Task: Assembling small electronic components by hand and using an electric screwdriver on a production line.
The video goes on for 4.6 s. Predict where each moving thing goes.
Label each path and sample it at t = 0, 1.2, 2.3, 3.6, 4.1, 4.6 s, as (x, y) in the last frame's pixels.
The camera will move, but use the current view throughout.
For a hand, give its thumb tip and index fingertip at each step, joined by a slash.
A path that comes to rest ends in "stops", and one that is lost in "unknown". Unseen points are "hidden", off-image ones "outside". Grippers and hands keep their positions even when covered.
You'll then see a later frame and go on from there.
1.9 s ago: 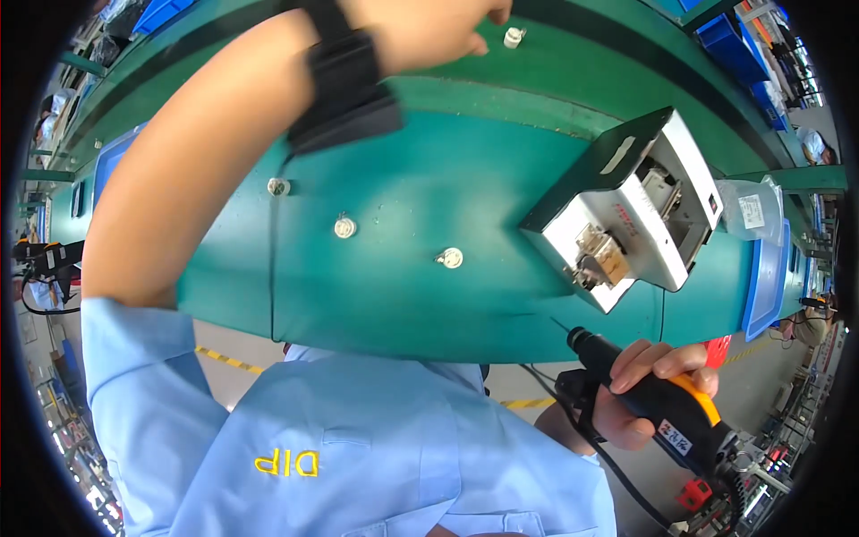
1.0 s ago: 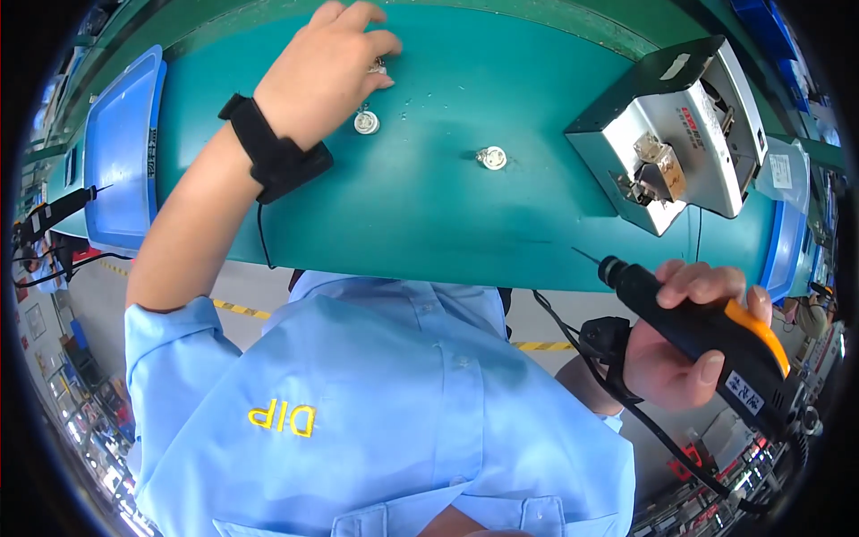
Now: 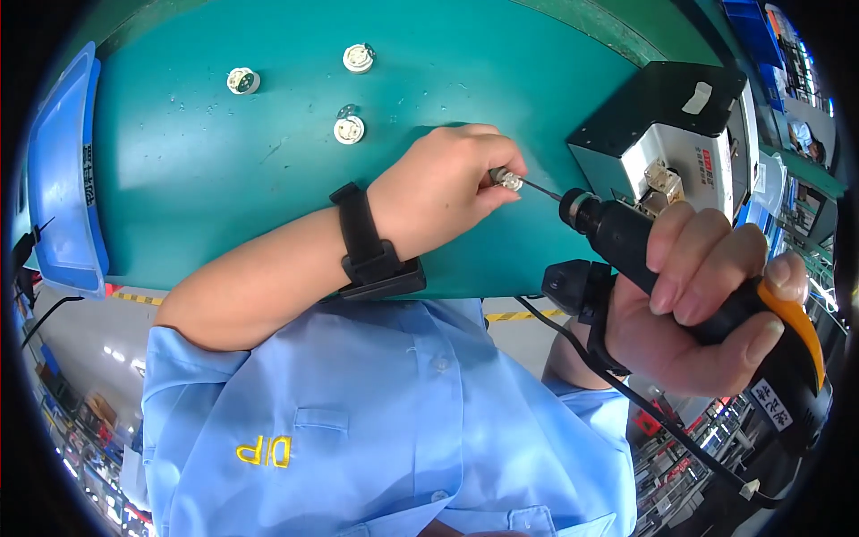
black and orange electric screwdriver: (705, 295) (740, 344) (782, 258) (706, 300) (744, 358) (769, 337)
small white cylindrical component: (507, 180) (514, 183) (486, 181) (517, 188) (517, 182) (490, 178)
left hand: (510, 198)/(513, 178) (512, 201)/(518, 182) (489, 195)/(502, 176) (511, 199)/(524, 181) (516, 199)/(525, 185) (494, 195)/(504, 171)
right hand: (768, 373)/(785, 280) (784, 431)/(811, 358) (834, 289)/(826, 229) (751, 383)/(750, 255) (790, 438)/(820, 358) (793, 392)/(813, 329)

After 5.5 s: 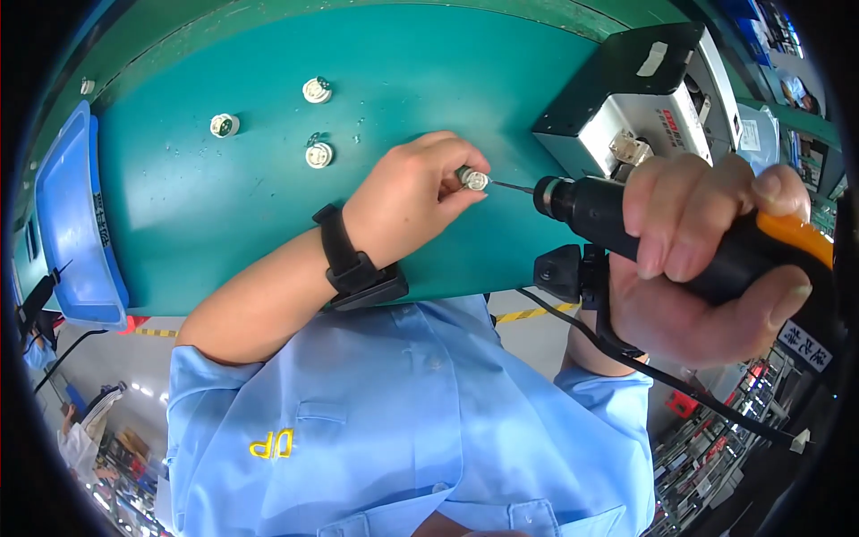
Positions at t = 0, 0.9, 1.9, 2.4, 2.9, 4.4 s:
black and orange electric screwdriver: (705, 244) (693, 310) (643, 200) (579, 241) (725, 353) (705, 383)
small white cylindrical component: (474, 179) (475, 182) (481, 180) (482, 179) (492, 186) (485, 179)
left hand: (476, 195)/(481, 172) (502, 211)/(505, 180) (476, 193)/(477, 173) (477, 191)/(478, 175) (490, 202)/(506, 176) (486, 215)/(494, 155)
right hand: (795, 332)/(778, 190) (747, 499)/(801, 362) (756, 232)/(668, 78) (663, 184)/(601, 80) (768, 419)/(808, 302) (670, 381)/(711, 264)

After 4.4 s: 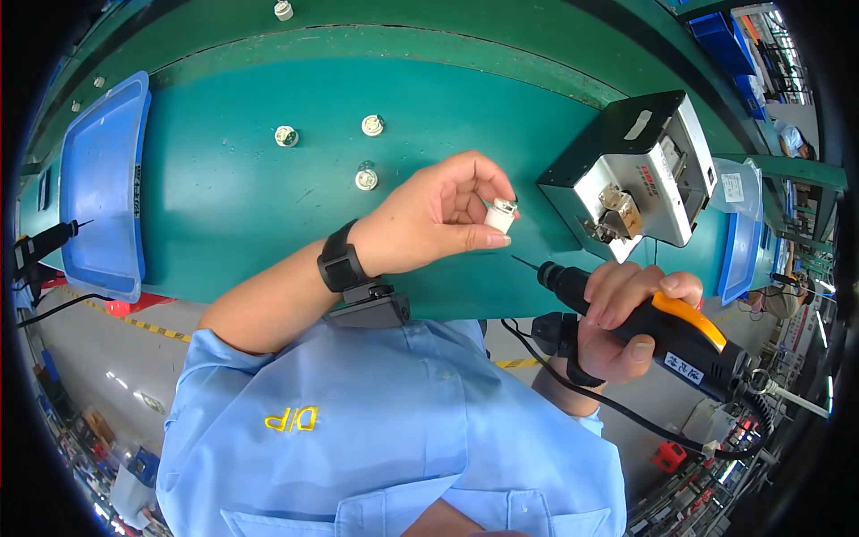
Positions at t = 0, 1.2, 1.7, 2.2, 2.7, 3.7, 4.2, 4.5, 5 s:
black and orange electric screwdriver: (658, 322) (658, 358) (699, 377) hidden hidden hidden hidden hidden hidden
small white cylindrical component: (501, 215) (506, 221) (507, 223) outside hidden hidden hidden hidden hidden
left hand: (499, 243)/(509, 196) (498, 245)/(523, 208) (502, 258)/(523, 217) outside unknown
right hand: (643, 360)/(674, 278) (636, 389)/(695, 267) (650, 387)/(715, 265) outside unknown

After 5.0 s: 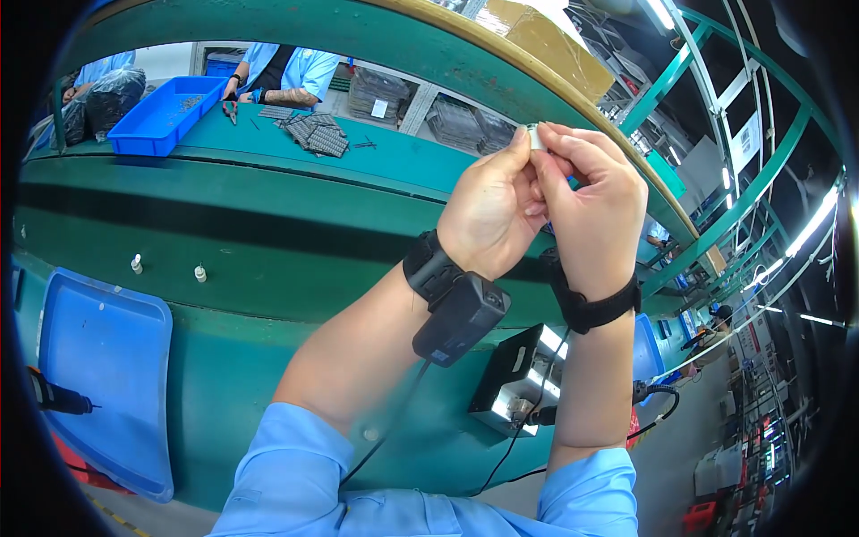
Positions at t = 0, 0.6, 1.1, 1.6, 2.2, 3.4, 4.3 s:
small white cylindrical component: (534, 138) (522, 171) (499, 283) (502, 312) (485, 431) (460, 430) (434, 428)
small white cylindrical component: (200, 273) (200, 273) (200, 273) (200, 273) (200, 273) (200, 273) (253, 378)
left hand: (513, 127)/(551, 137) (504, 155)/(536, 161) (509, 295)/(507, 284) (518, 326)/(514, 313) (496, 294)/(501, 273) (314, 321)/(310, 286) (240, 381)/(247, 368)
right hand: (542, 151)/(546, 134) (536, 191)/(537, 162) (501, 312)/(527, 272) (504, 338)/(529, 302) (490, 439)/(501, 417) (451, 441)/(458, 420) (436, 441)/(435, 415)

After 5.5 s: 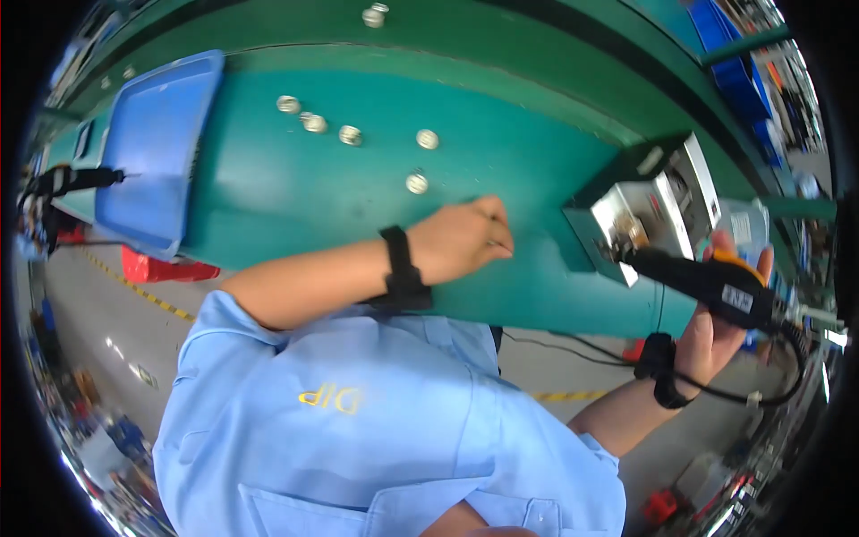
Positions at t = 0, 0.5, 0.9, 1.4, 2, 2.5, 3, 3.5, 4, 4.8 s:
black and orange electric screwdriver: (711, 286) (673, 351) (598, 320) (673, 343) (644, 298) (603, 263) (583, 247) (590, 271) (621, 294) (582, 275)
left hand: (500, 262)/(508, 244) (426, 38)/(432, 6) (440, 59)/(443, 56) (461, 137)/(457, 103) (496, 255)/(505, 238) stops
right hand: (722, 311)/(765, 248) (679, 422)/(733, 303) (701, 371)/(714, 367) (708, 408)/(732, 275) (675, 418)/(682, 243) (662, 393)/(628, 209) (648, 382)/(603, 201) (619, 410)/(599, 230) (665, 436)/(663, 238) (599, 359)/(603, 244)

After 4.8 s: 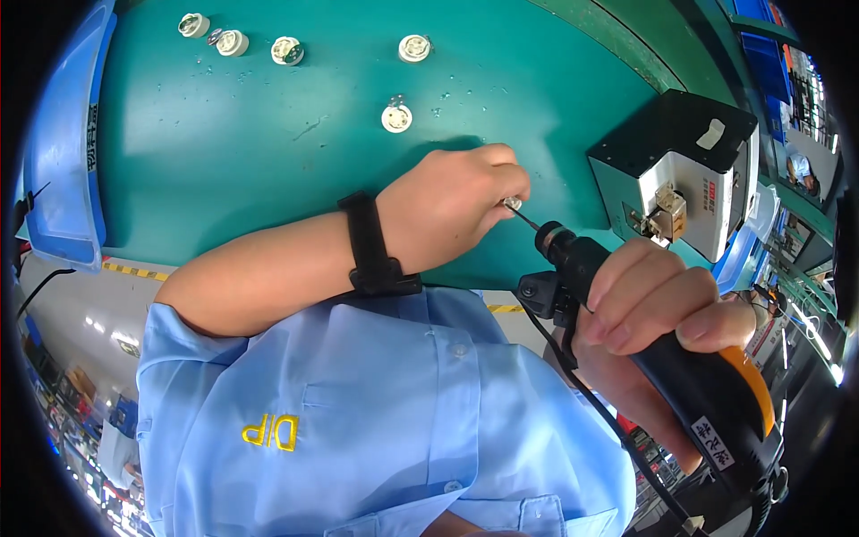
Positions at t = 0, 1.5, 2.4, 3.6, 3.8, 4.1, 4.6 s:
black and orange electric screwdriver: (671, 352) (678, 359) (788, 356) (735, 355) stops
small white cylindrical component: (513, 203) (514, 202) hidden (776, 205) (798, 232) (804, 221) (802, 212)
left hand: (506, 212)/(516, 200) (501, 211)/(518, 200) (739, 179)/(750, 184) (758, 189)/(772, 187) (775, 203)/(791, 199) (781, 198)/(800, 194) (784, 194)/(801, 193)
right hand: (664, 464)/(716, 334) (689, 483)/(749, 358) (759, 437)/(821, 332) (781, 326)/(781, 293) (776, 244)/(788, 241) (785, 220)/(796, 227) (784, 200)/(795, 213)

